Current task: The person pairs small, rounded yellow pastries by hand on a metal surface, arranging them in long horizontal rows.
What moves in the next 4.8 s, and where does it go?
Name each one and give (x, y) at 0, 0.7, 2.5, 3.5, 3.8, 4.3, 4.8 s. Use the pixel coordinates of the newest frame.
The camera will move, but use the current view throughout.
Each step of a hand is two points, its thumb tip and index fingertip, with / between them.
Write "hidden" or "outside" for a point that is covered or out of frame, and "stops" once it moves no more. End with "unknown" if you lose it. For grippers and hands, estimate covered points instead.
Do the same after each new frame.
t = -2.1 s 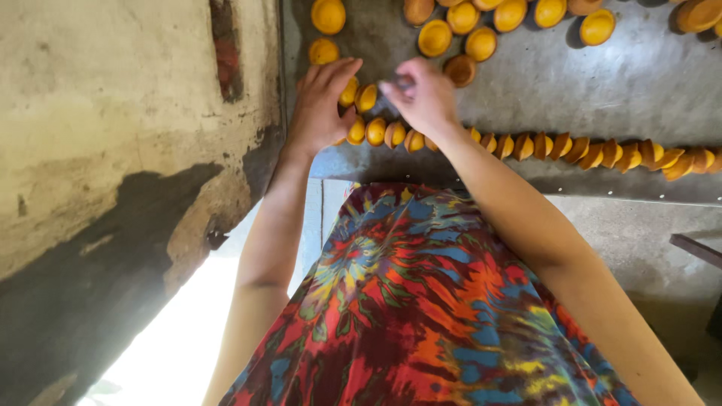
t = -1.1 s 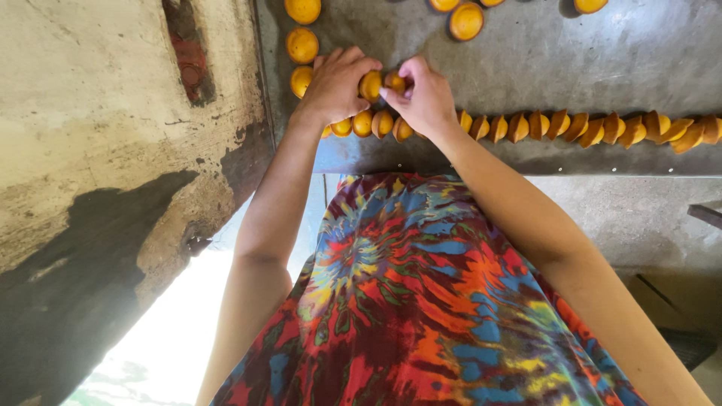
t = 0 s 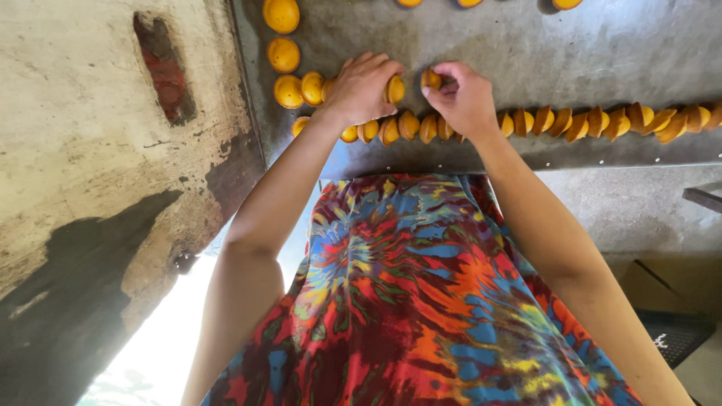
small yellow pastry: (395, 89) (352, 115) stops
small yellow pastry: (431, 80) (367, 113) stops
small yellow pastry: hidden outside (388, 115) stops
small yellow pastry: hidden (411, 1) (417, 113) stops
small yellow pastry: hidden hidden outside (427, 8) (437, 92) (436, 105) (431, 114)
small yellow pastry: hidden hidden hidden (552, 72) (505, 100) (462, 105) (456, 114)
small yellow pastry: hidden hidden hidden outside outside outside (460, 7)
small yellow pastry: (566, 2) (566, 2) (566, 2) (566, 2) (566, 2) (566, 2) (509, 34)
left hand: (394, 112)/(401, 71) (379, 9)/outside (451, 16)/outside (418, 31)/outside (416, 104)/(420, 58) (420, 124)/(432, 77) (445, 36)/outside
right hand: (426, 90)/(439, 69) (411, 32)/(409, 1) unknown

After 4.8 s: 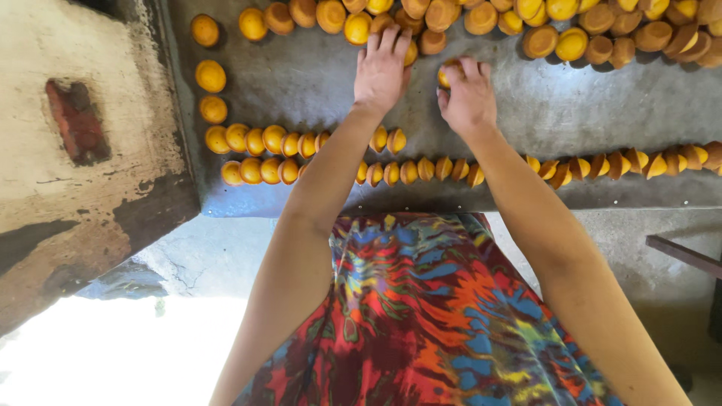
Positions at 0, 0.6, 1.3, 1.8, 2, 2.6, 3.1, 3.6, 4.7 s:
small yellow pastry: (408, 52) (430, 141) (425, 157) stops
small yellow pastry: (447, 76) (459, 135) (441, 154) stops
small yellow pastry: hidden hidden hidden (382, 81) (389, 88) (453, 137) (450, 157) stops
small yellow pastry: hidden hidden (451, 46) (470, 97) (473, 101) (476, 132) (475, 152) stops
small yellow pastry: hidden hidden hidden (474, 68) (474, 68) (474, 68) (462, 57) (503, 109) (516, 158)
small yellow pastry: hidden hidden hidden hidden hidden hidden (540, 56) (533, 107) (530, 155)
left hand: (407, 75)/(407, 33) (426, 153)/(429, 119) (405, 57)/(397, 24) (386, 91)/(382, 57) (397, 102)/(390, 72) (450, 156)/(446, 124) (448, 81)/(439, 37) (483, 125)/(485, 85) (520, 114)/(516, 74)
right hand: (442, 97)/(444, 72) (450, 137)/(460, 117) (440, 67)/(446, 36) (477, 95)/(489, 81) (459, 116)/(466, 91) (466, 131)/(476, 121) (523, 58)/(544, 38) (514, 115)/(528, 102) (576, 86)/(588, 79)

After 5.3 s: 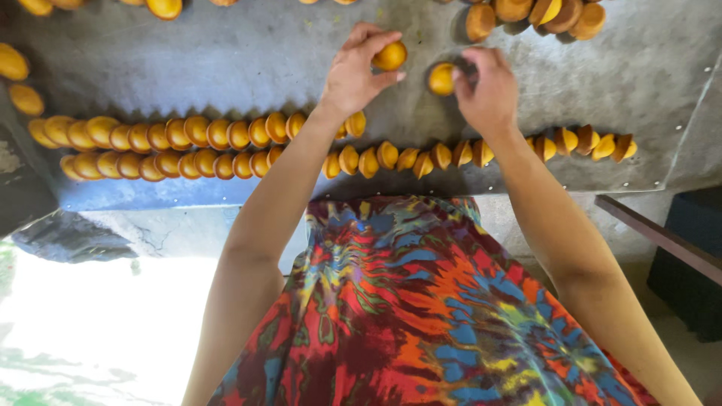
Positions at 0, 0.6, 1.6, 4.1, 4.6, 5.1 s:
small yellow pastry: (389, 55) (366, 112) hidden (312, 114) stops
small yellow pastry: (443, 79) (396, 90) (390, 83) stops
small yellow pastry: hidden hidden hidden hidden (400, 11) (399, 102)
small yellow pastry: hidden hidden hidden (504, 26) (497, 67) (430, 103)
left hand: (399, 75)/(396, 31) (364, 124)/(384, 86) (465, 38)/(487, 18) unknown
right hand: (453, 73)/(462, 54) (411, 101)/(416, 75) (506, 29)/(508, 14) (482, 73)/(496, 44) (480, 83)/(496, 63) (438, 91)/(453, 71)

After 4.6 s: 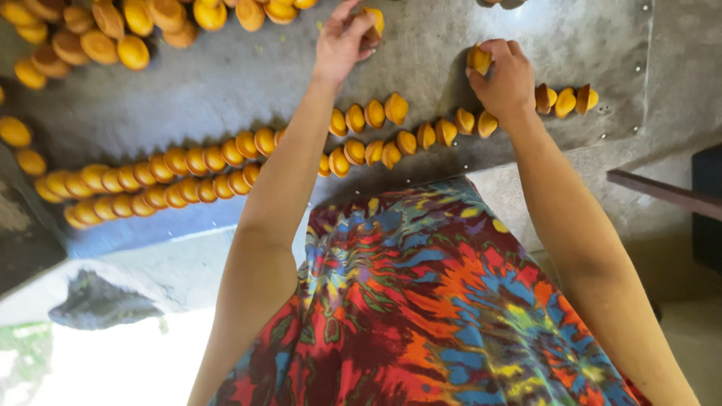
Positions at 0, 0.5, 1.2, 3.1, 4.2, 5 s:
small yellow pastry: (372, 24) (394, 105) hidden (387, 127) stops
small yellow pastry: (479, 60) (427, 93) (414, 114) stops
small yellow pastry: hidden hidden outside (418, 114) stops
small yellow pastry: hidden hidden outside (439, 108) stops
small yellow pastry: hidden hidden hidden (444, 11) (449, 108) (449, 108)
small yellow pastry: hidden hidden hidden (513, 26) (470, 100) (470, 100)
small yellow pastry: hidden hidden hidden hidden (409, 14) (496, 89)
small yellow pastry: hidden hidden hidden hidden outside (545, 64)
left hand: (372, 22)/(362, 5) (397, 119)/(391, 92) (476, 37)/outside (453, 20)/(435, 19) (418, 31)/(405, 7) (509, 108)/(510, 61)
right hand: (470, 71)/(483, 47) (429, 90)/(440, 66) outside (507, 42)/(515, 15) (531, 1)/outside (520, 88)/(529, 68)

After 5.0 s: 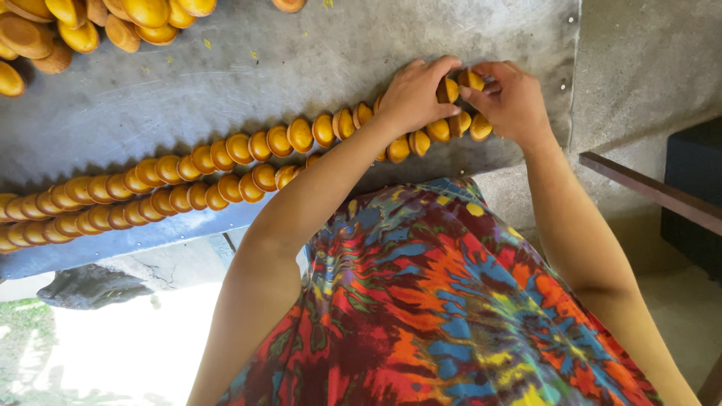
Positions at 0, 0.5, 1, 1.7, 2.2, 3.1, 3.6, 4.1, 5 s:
small yellow pastry: (448, 90) (432, 99) (432, 99) hidden hidden hidden hidden hidden hidden
small yellow pastry: hidden hidden (477, 29) (491, 58) hidden hidden hidden hidden hidden
small yellow pastry: hidden hidden (540, 32) (529, 62) (529, 62) hidden hidden hidden hidden
small yellow pastry: hidden hidden hidden hidden hidden hidden outside (41, 21) (19, 90)

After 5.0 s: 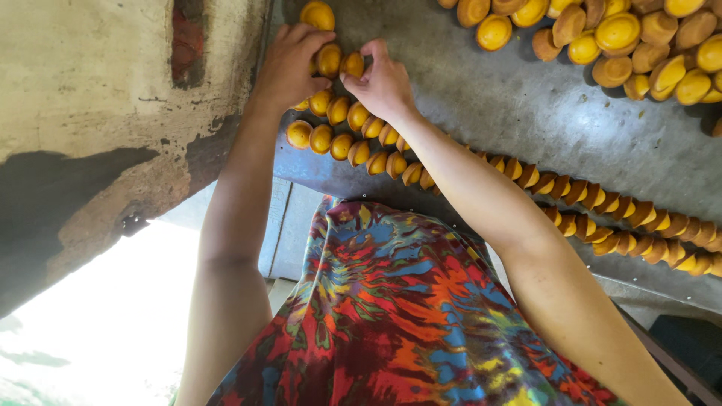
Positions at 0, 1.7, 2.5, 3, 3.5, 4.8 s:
small yellow pastry: (328, 60) (350, 64) stops
small yellow pastry: (353, 65) hidden hidden (358, 84) stops
small yellow pastry: hidden (475, 37) (417, 81) (409, 90) stops
small yellow pastry: hidden hidden hidden hidden (448, 34) (420, 99)
small yellow pastry: hidden hidden (505, 44) (503, 49) (482, 86) (438, 105)
left hand: (326, 87)/(330, 36) (445, 15)/(448, 7) (376, 100)/(392, 62) (407, 61)/(417, 15) (449, 53)/(444, 31) unknown
right hand: (344, 76)/(365, 51) (460, 61)/(479, 17) (405, 91)/(420, 67) (485, 60)/(510, 36) (469, 98)/(488, 78) (488, 85)/(503, 68)

